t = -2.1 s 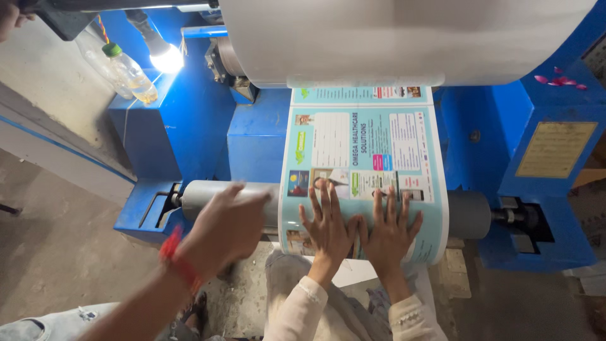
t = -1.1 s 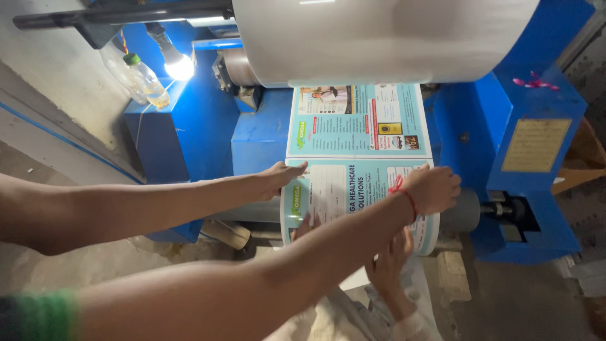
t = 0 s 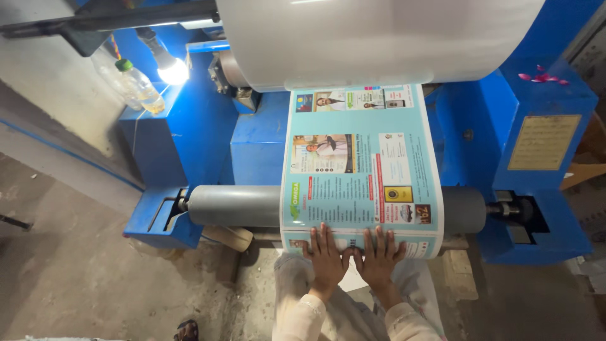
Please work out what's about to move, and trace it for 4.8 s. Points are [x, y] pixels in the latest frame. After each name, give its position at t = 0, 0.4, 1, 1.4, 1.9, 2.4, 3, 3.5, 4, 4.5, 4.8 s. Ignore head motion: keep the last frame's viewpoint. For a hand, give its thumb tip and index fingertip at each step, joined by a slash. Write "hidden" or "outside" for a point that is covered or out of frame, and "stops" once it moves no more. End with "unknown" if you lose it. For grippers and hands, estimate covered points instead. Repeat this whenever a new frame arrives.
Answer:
left hand: [351, 245]/[326, 225] [294, 182]/[259, 175] [293, 212]/[259, 202] [291, 223]/[260, 207] [354, 165]/[315, 138] [363, 209]/[329, 183] [343, 187]/[333, 166] [335, 193]/[314, 171] [293, 181]/[264, 169] [309, 170]/[288, 156] [320, 212]/[298, 190]
right hand: [355, 249]/[367, 230] [408, 186]/[447, 170] [418, 218]/[455, 205] [414, 226]/[451, 209] [371, 211]/[384, 188] [379, 216]/[398, 191] [357, 186]/[367, 162] [353, 204]/[366, 175] [407, 192]/[435, 169] [380, 176]/[398, 152] [379, 213]/[396, 187]

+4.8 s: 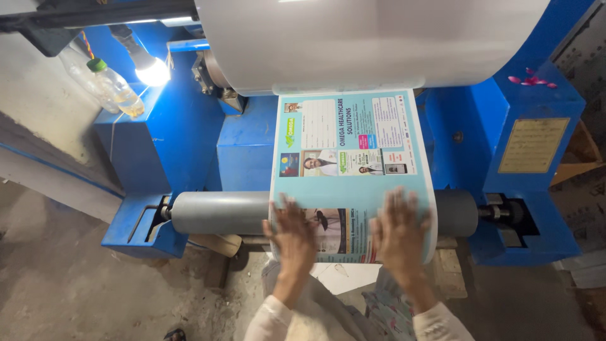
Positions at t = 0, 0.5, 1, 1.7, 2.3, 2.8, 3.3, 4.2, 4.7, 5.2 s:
left hand: [314, 220]/[292, 197] [289, 186]/[269, 171] [329, 192]/[317, 170] [321, 178]/[308, 157] [328, 188]/[319, 166] [353, 214]/[339, 186] [336, 233]/[315, 206] [360, 229]/[351, 193] [359, 199]/[337, 174] [362, 240]/[338, 212]
right hand: [375, 219]/[392, 192] [404, 194]/[426, 167] [360, 197]/[370, 172] [369, 181]/[380, 157] [369, 190]/[378, 166] [357, 216]/[366, 189] [357, 248]/[370, 219] [360, 183]/[375, 158] [364, 250]/[376, 225] [355, 196]/[371, 166]

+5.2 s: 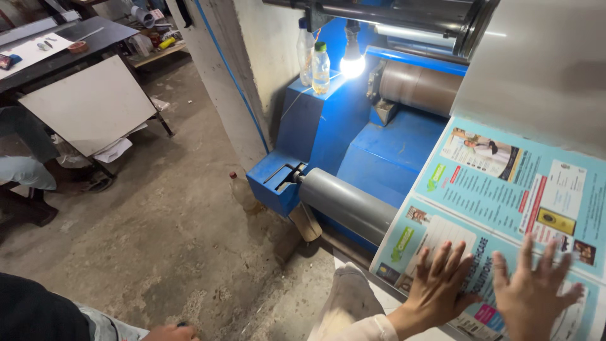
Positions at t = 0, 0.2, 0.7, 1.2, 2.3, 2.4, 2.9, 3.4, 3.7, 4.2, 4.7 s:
left hand: [478, 300]/[466, 258] [464, 305]/[454, 269] [511, 253]/[486, 212] [477, 286]/[469, 246] [484, 283]/[459, 239] [478, 287]/[456, 243] [449, 313]/[443, 282] [492, 263]/[469, 222] [478, 283]/[457, 241] [458, 328]/[445, 283] [449, 217]/[413, 190]
right hand: [495, 253]/[530, 235] [472, 279]/[499, 270] [449, 312]/[482, 298] [499, 266]/[547, 253] [457, 318]/[482, 304] [485, 294]/[517, 281] [477, 262]/[500, 254] [451, 303]/[479, 292] [466, 307]/[483, 294] [477, 284]/[505, 273] [562, 283]/outside

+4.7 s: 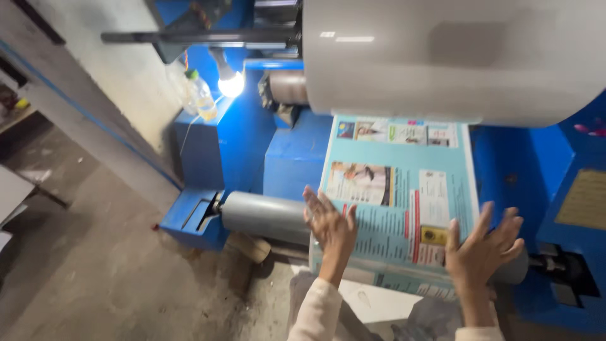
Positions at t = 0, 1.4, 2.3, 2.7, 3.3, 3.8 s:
left hand: [354, 203]/[318, 190] [336, 194]/[297, 186] [314, 256]/[298, 234] [376, 210]/[341, 186] [378, 265]/[348, 235] [374, 297]/[348, 267]
right hand: [450, 226]/[480, 212] [452, 220]/[494, 210] [454, 288]/[489, 276] [407, 211]/[433, 187] [395, 269]/[417, 246] [395, 216]/[420, 193]

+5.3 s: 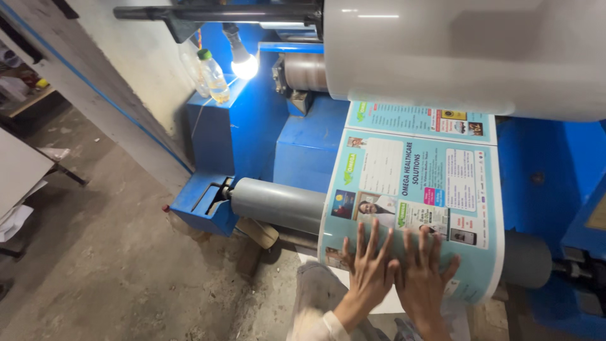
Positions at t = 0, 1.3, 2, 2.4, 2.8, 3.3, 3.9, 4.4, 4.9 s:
left hand: [396, 261]/[389, 233] [375, 241]/[348, 211] [394, 220]/[383, 194] [392, 200]/[382, 176] [381, 188]/[367, 166] [392, 201]/[378, 179] [401, 215]/[394, 189] [392, 232]/[377, 202] [364, 210]/[347, 186]
right hand: [395, 260]/[408, 232] [415, 252]/[437, 225] [412, 231]/[426, 204] [415, 212]/[429, 188] [431, 204]/[445, 182] [407, 210]/[417, 184] [413, 218]/[420, 193] [415, 240]/[432, 213] [448, 236]/[469, 211]

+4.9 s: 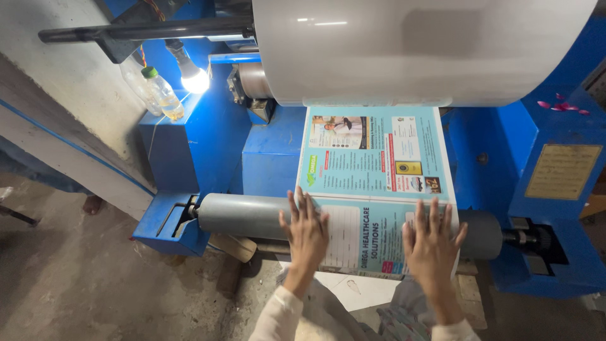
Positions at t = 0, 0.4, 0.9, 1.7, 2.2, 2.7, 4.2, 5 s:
left hand: [326, 213]/[307, 192] [350, 208]/[338, 186] [334, 231]/[318, 209] [323, 211]/[293, 192] [320, 231]/[289, 213] [329, 248]/[302, 226] [355, 218]/[339, 195] [342, 193]/[334, 174]
right hand: [404, 225]/[419, 200] [375, 213]/[381, 189] [394, 236]/[405, 214] [387, 287]/[403, 270] [435, 214]/[472, 200] [408, 235]/[442, 216] [363, 220]/[383, 192] [385, 201]/[394, 180]

